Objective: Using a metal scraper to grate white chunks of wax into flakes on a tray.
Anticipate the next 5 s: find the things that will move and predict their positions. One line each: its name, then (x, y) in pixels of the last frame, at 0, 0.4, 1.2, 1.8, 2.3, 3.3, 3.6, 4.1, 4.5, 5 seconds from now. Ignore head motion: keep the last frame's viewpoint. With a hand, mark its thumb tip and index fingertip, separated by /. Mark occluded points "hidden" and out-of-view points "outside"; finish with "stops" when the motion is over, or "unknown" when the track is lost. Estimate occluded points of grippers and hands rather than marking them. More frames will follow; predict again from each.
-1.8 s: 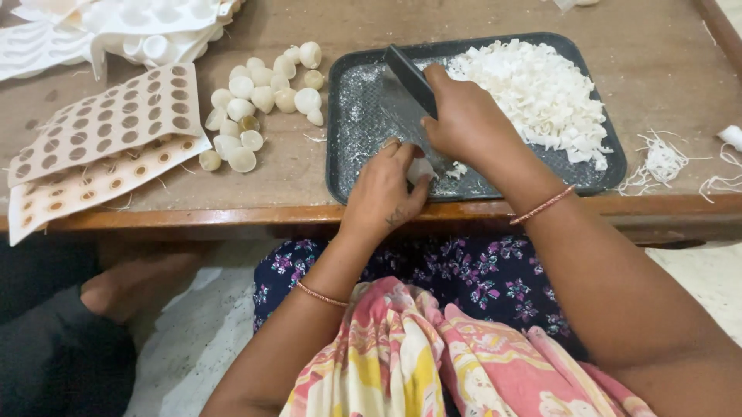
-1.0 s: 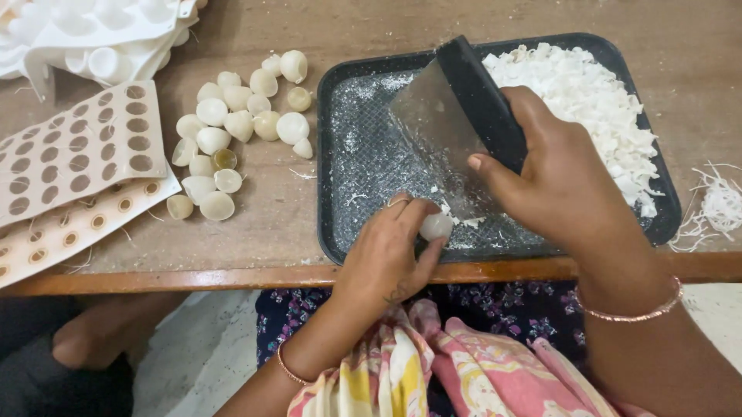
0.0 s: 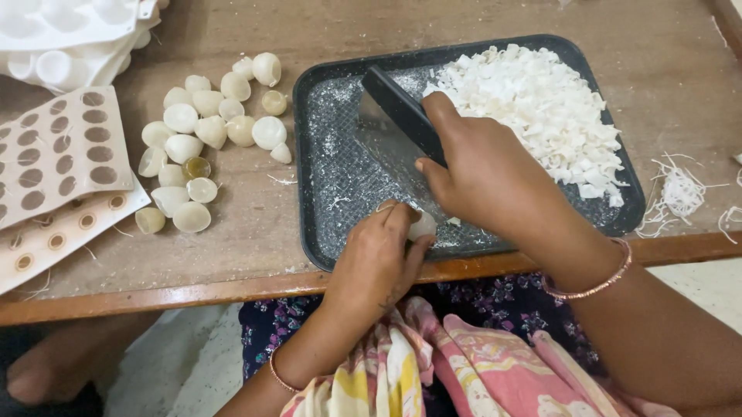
metal scraper with black handle: (400, 127) (405, 142) (460, 113) (434, 143) (407, 142) (416, 137) (411, 140) (364, 143) (417, 129) (425, 142)
left hand: (427, 238)/(412, 222) (430, 237)/(416, 222) (420, 229)/(407, 208) (413, 233)/(409, 208) (415, 228)/(406, 212) (417, 234)/(407, 216) (422, 231)/(405, 219) (421, 230)/(403, 217) (424, 235)/(409, 202) (423, 234)/(415, 217)
right hand: (424, 167)/(433, 115) (434, 179)/(444, 129) (471, 144)/(485, 102) (458, 182)/(464, 129) (434, 175)/(437, 122) (438, 168)/(453, 120) (437, 176)/(451, 129) (400, 176)/(401, 137) (435, 158)/(446, 115) (446, 176)/(462, 128)

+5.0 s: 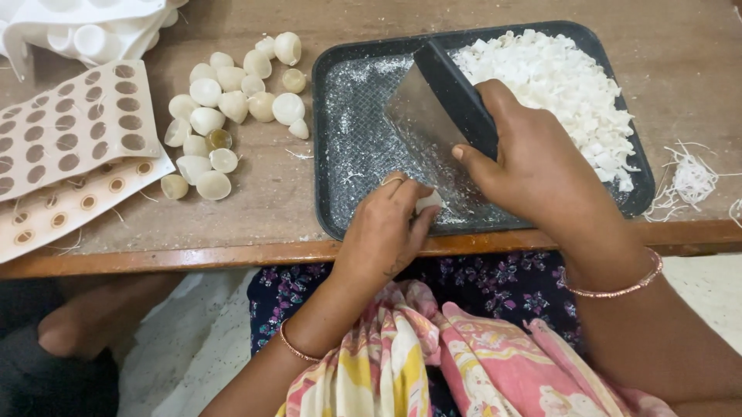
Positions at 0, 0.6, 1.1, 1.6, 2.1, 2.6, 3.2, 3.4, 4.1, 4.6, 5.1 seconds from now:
metal scraper with black handle: (441, 118) (397, 117) (395, 117) (397, 131) (370, 129) (467, 132) (501, 139) (500, 135) (446, 133) (423, 131) (390, 121)
left hand: (433, 210)/(427, 193) (433, 206)/(422, 193) (427, 206)/(416, 192) (433, 206)/(424, 189) (426, 212)/(419, 196) (441, 210)/(421, 168) (385, 203)/(408, 165) (416, 209)/(425, 152) (428, 216)/(417, 195) (429, 214)/(414, 201) (424, 213)/(413, 200)
right hand: (459, 153)/(478, 106) (425, 149)/(434, 106) (420, 149)/(429, 106) (430, 168)/(436, 123) (411, 166)/(409, 138) (480, 150)/(490, 117) (519, 166)/(530, 130) (516, 166)/(528, 127) (464, 166)/(485, 115) (446, 162)/(467, 121) (418, 149)/(427, 104)

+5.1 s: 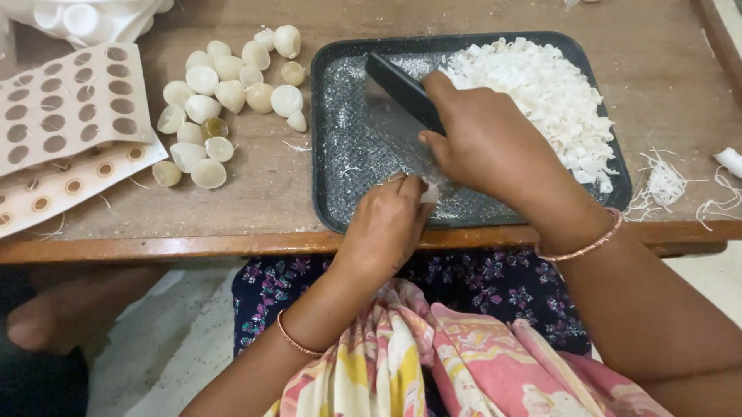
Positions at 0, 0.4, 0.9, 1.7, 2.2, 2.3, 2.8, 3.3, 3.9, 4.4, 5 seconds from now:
metal scraper with black handle: (401, 111) (440, 131) (399, 117) (456, 117) (430, 146) (455, 137) (446, 140) (534, 115) (573, 118) (577, 120) (571, 129)
small translucent white wax chunk: (428, 192) (427, 192) (427, 186) (427, 199) (400, 189) (397, 190) (394, 188) (411, 196) stops
left hand: (428, 202)/(418, 190) (428, 200)/(418, 191) (427, 199)/(414, 191) (424, 203)/(420, 178) (397, 199)/(390, 177) (394, 201)/(385, 174) (393, 198)/(385, 174) (437, 213)/(429, 171) (508, 175)/(503, 168) (476, 158)/(480, 149) (327, 107)/(342, 149)
right hand: (426, 139)/(437, 96) (463, 160)/(482, 120) (425, 145)/(435, 106) (471, 133)/(488, 110) (456, 172)/(456, 131) (472, 154)/(474, 124) (462, 154)/(462, 118) (557, 132)/(569, 100) (582, 137)/(600, 114) (582, 140)/(606, 123) (578, 151)/(602, 129)

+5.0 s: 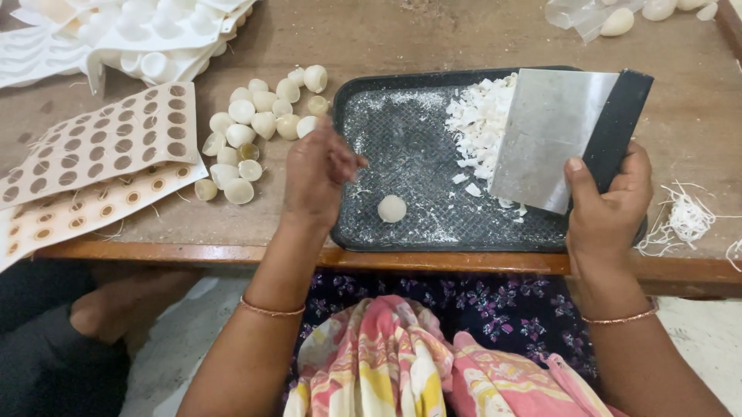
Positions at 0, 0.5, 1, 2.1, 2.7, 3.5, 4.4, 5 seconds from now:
metal scraper with black handle: (566, 139) (575, 125) (571, 128) (554, 128) (551, 131) (557, 122) (434, 112) (395, 104)
small translucent white wax chunk: (392, 208) (392, 208) (392, 208) (392, 208) (392, 208) (392, 208) (405, 176) (400, 175)
left hand: (318, 119)/(334, 158) (138, 385)/(269, 397) (338, 342)/(345, 322) (379, 377)/(403, 328) (363, 355)/(398, 366) (455, 243)/(460, 207) (415, 194)/(404, 178) (413, 194)/(402, 185)
right hand: (573, 161)/(598, 138) (578, 152)/(601, 132) (573, 150)/(597, 133) (560, 149)/(580, 133) (556, 154)/(583, 120) (565, 143)/(586, 123) (453, 143)/(470, 92) (417, 131)/(426, 80)

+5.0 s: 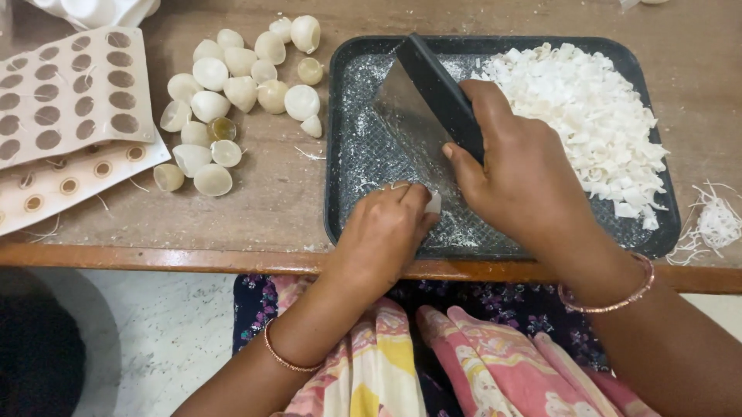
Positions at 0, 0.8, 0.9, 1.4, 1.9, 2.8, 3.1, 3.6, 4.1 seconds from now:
metal scraper with black handle: (427, 114) (445, 128) (433, 122) (425, 116) (484, 154) (426, 107) (410, 103) (391, 110) (444, 107)
left hand: (437, 217)/(423, 206) (432, 213)/(417, 202) (431, 211)/(417, 201) (428, 219)/(417, 188) (426, 218)/(426, 193) (432, 220)/(421, 200) (433, 215)/(425, 201) (432, 215)/(418, 196) (429, 222)/(431, 200)
right hand: (451, 149)/(468, 87) (463, 159)/(480, 106) (455, 156)/(467, 107) (442, 144)/(452, 105) (504, 185)/(518, 147) (447, 149)/(470, 102) (434, 146)/(453, 101) (420, 151)/(427, 104) (459, 152)/(482, 100)

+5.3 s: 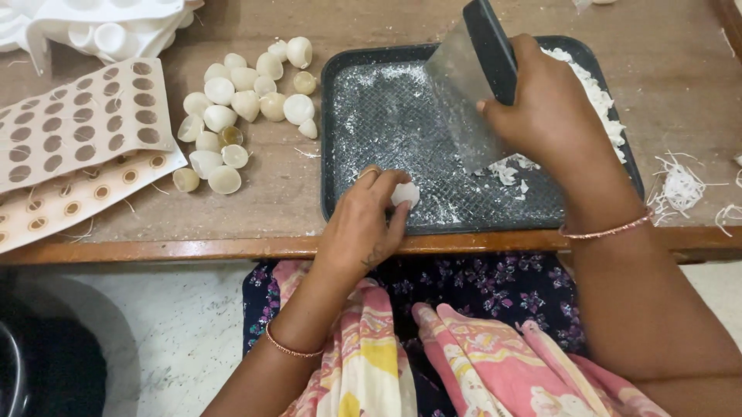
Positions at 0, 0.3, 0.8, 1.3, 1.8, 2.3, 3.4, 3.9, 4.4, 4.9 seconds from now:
metal scraper with black handle: (473, 83) (444, 113) (420, 97) (392, 105) (380, 107) (489, 100) (379, 104) (467, 114) (426, 106) (395, 102)
small translucent white wax chunk: (405, 195) (410, 194) (418, 189) (426, 189) stops
left hand: (406, 204)/(406, 180) (411, 202)/(415, 177) (421, 197)/(414, 182) (422, 199)/(419, 180) (422, 204)/(420, 184) (418, 201)/(426, 176) (419, 203)/(415, 183) (417, 197)/(424, 174) (428, 200)/(420, 185) (425, 202)/(418, 186)
right hand: (482, 106)/(504, 62) (459, 135)/(475, 94) (438, 126)/(456, 82) (418, 132)/(423, 90) (418, 144)/(413, 95) (496, 119)/(519, 82) (411, 141)/(416, 93) (477, 136)/(499, 102) (447, 140)/(465, 95) (423, 138)/(432, 99)

